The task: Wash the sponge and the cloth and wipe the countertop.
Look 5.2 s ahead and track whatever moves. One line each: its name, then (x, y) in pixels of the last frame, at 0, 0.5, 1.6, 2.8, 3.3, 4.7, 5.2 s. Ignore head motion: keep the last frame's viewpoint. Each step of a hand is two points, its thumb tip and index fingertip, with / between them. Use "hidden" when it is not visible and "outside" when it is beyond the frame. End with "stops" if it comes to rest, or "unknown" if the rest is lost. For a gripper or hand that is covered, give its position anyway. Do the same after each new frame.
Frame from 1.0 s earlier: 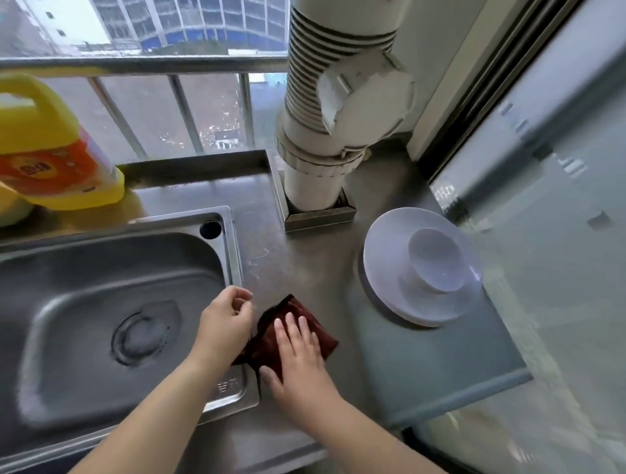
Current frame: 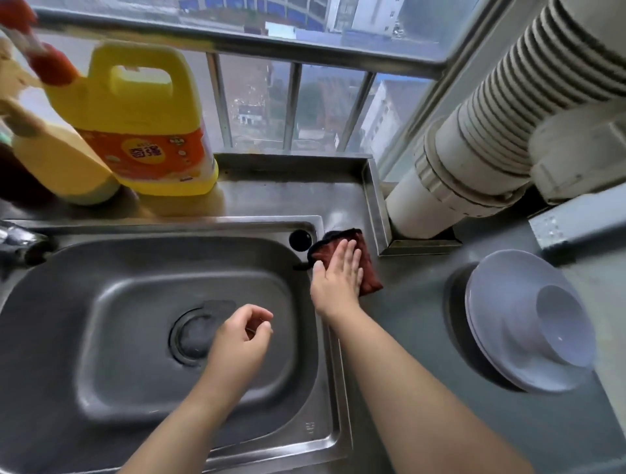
dark red cloth: (343, 260) (280, 197) (153, 211) (303, 348) (222, 441) outside (62, 427)
left hand: (265, 324)/(274, 321) (224, 292)/(230, 285) (87, 300)/(89, 294) (193, 328)/(201, 327) (88, 395)/(96, 397) outside outside
right hand: (319, 261)/(346, 239) (260, 202)/(280, 178) (126, 239)/(123, 199) (299, 384)/(290, 380) (214, 466)/(193, 409) outside (72, 443)/(46, 420)

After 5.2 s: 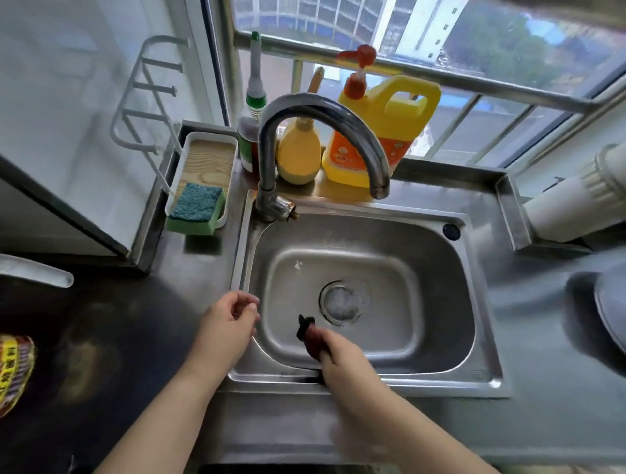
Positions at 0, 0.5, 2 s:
dark red cloth: (312, 337) (348, 364) (293, 364)
left hand: (251, 306)/(259, 302) (298, 307)/(306, 306) (258, 318)/(268, 316)
right hand: (322, 348)/(299, 331) (357, 362)/(343, 364) (303, 374)/(279, 353)

